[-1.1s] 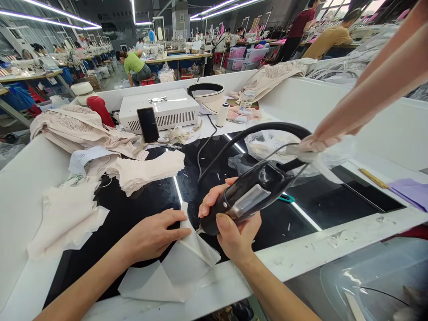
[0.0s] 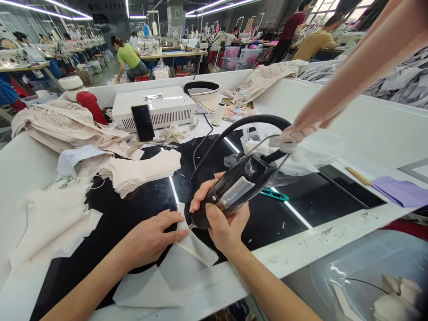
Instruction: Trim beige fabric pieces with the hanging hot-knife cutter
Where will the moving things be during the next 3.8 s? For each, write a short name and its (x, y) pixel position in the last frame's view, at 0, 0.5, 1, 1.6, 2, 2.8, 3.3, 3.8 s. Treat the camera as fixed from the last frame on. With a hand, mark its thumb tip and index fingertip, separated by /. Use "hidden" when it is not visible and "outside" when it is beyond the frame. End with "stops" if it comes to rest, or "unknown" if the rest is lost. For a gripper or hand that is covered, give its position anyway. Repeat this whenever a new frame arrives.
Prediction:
black hot-knife cutter: (234, 189) (229, 182) (229, 171) (280, 163) stops
beige fabric piece: (175, 263) (175, 262) (179, 270) (193, 264) (198, 243) (128, 167) (139, 168) (141, 168)
left hand: (165, 232)/(187, 234) (168, 231)/(188, 233) (167, 230)/(185, 228) (197, 234)/(196, 239) (184, 220)/(187, 224) (103, 158)/(106, 161) (124, 179)/(130, 179) (126, 164)/(132, 163)
right hand: (207, 201)/(218, 184) (201, 194)/(214, 180) (193, 188)/(209, 176) (264, 182)/(305, 165) (192, 232)/(191, 202) (166, 161)/(156, 160) stops

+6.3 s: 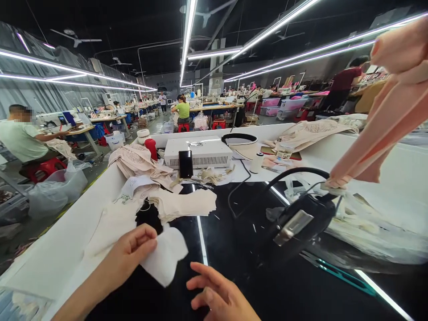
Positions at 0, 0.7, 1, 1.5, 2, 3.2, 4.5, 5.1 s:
black hot-knife cutter: (299, 225) (299, 225) (299, 225) (299, 225) (299, 225) (278, 224) (251, 214) (250, 212)
beige fabric piece: (164, 255) (190, 311) (194, 301) outside (188, 277) (176, 297) (176, 294) (174, 294)
left hand: (158, 234)/(152, 244) (204, 270)/(197, 300) (204, 266)/(194, 285) (216, 300)/(204, 316) (164, 288)/(157, 291) (230, 295)/(237, 287) (230, 293)/(232, 285) (227, 293)/(230, 283)

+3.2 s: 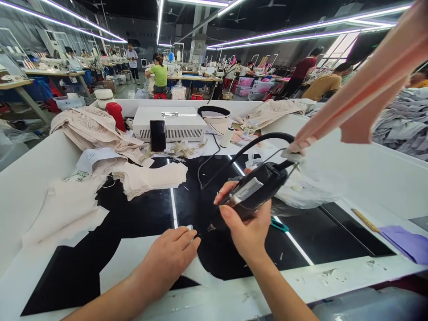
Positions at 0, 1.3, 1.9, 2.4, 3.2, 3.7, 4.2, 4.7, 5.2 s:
black hot-knife cutter: (249, 193) (226, 187) (225, 185) (224, 185) (223, 187) (221, 186) (217, 187) (216, 187) (226, 186)
beige fabric piece: (144, 260) (143, 259) (142, 259) (142, 259) (143, 259) (142, 259) (140, 258) (141, 258) (135, 258)
left hand: (193, 249)/(199, 242) (192, 249)/(195, 241) (190, 249)/(194, 240) (189, 251)/(193, 240) (186, 252)/(193, 240) (188, 249)/(192, 239) (187, 249)/(191, 238) (186, 248)/(191, 238) (178, 241)/(185, 232)
right hand: (219, 199)/(240, 179) (207, 197)/(221, 175) (206, 197)/(220, 175) (205, 195)/(221, 174) (203, 195)/(217, 176) (200, 193)/(215, 176) (195, 197)/(209, 179) (196, 198)/(209, 181) (202, 195)/(218, 176)

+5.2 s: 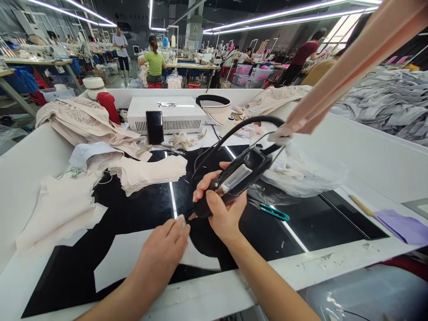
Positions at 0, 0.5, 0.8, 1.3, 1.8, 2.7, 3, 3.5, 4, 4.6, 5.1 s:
black hot-knife cutter: (234, 180) (267, 204) (262, 207) (261, 206) (262, 206) (261, 203) (255, 202) (265, 209) (270, 213) (273, 212) (249, 198)
beige fabric piece: (137, 254) (140, 247) (140, 245) (138, 245) (137, 244) (138, 244) (137, 245) (138, 245) (140, 243) (137, 244) (135, 244)
left hand: (180, 235)/(186, 225) (197, 255)/(202, 248) (201, 260)/(202, 246) (197, 255)/(199, 243) (196, 257)/(198, 240) (197, 256)/(199, 239) (195, 256)/(199, 239) (195, 255)/(199, 240) (190, 257)/(194, 247) (184, 250)/(192, 241) (184, 250)/(192, 241)
right hand: (205, 190)/(221, 169) (236, 213)/(249, 186) (231, 216)/(244, 190) (231, 214)/(243, 190) (233, 212)/(244, 189) (231, 210)/(244, 187) (228, 206)/(242, 187) (234, 213)/(247, 192) (236, 219)/(250, 193) (237, 218)/(251, 194) (218, 206)/(232, 183)

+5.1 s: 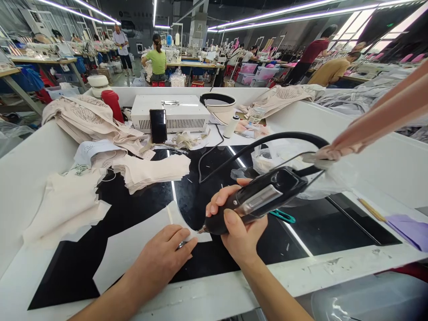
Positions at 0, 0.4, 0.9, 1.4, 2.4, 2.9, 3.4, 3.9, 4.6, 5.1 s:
black hot-knife cutter: (257, 199) (250, 198) (264, 202) (266, 210) (267, 208) (259, 183) (245, 185) (233, 181) (218, 180) (236, 181)
beige fabric piece: (138, 242) (138, 242) (139, 241) (139, 241) (145, 236) (175, 227) (165, 254) stops
left hand: (187, 249)/(196, 240) (186, 248)/(195, 240) (187, 248)/(195, 240) (187, 249)/(196, 240) (186, 242)/(193, 234) (171, 245)/(178, 243) (184, 231)/(195, 216) (180, 232)/(191, 213) (180, 232)/(192, 218) (178, 231)/(182, 225)
right hand: (224, 206)/(239, 183) (221, 204)/(236, 183) (229, 208)/(245, 186) (231, 215)/(243, 190) (237, 208)/(248, 189) (230, 188)/(246, 173) (217, 193)/(230, 183) (206, 193)/(219, 184) (194, 194)/(207, 183) (209, 191)/(221, 182)

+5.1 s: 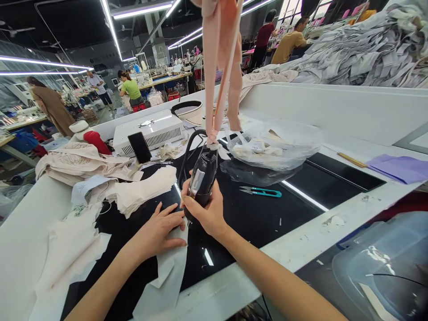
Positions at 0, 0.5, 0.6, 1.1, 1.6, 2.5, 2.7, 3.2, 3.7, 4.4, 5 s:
black hot-knife cutter: (201, 178) (201, 184) (200, 185) (200, 193) (209, 187) (220, 205) (215, 203) (184, 177) (182, 178) (191, 180) (192, 182)
beige fabric piece: (169, 270) (169, 269) (169, 269) (168, 271) (177, 251) (165, 265) (165, 266) (167, 261) (166, 263) (165, 262) (172, 259)
left hand: (180, 241)/(182, 234) (182, 242)/(184, 233) (182, 242)/(186, 232) (183, 245)/(187, 229) (173, 254)/(183, 246) (163, 233)/(178, 227) (165, 235)/(179, 228) (168, 235)/(179, 228) (167, 236)/(178, 228) (166, 236)/(177, 229) (173, 244)/(182, 239)
right hand: (180, 195)/(191, 183) (177, 201)/(190, 186) (175, 203)/(190, 188) (176, 211)/(187, 196) (187, 203)/(196, 188) (199, 221)/(202, 193) (195, 219)/(199, 192) (164, 190)/(175, 177) (162, 189)/(173, 177) (169, 193)/(181, 179) (170, 198)/(182, 186)

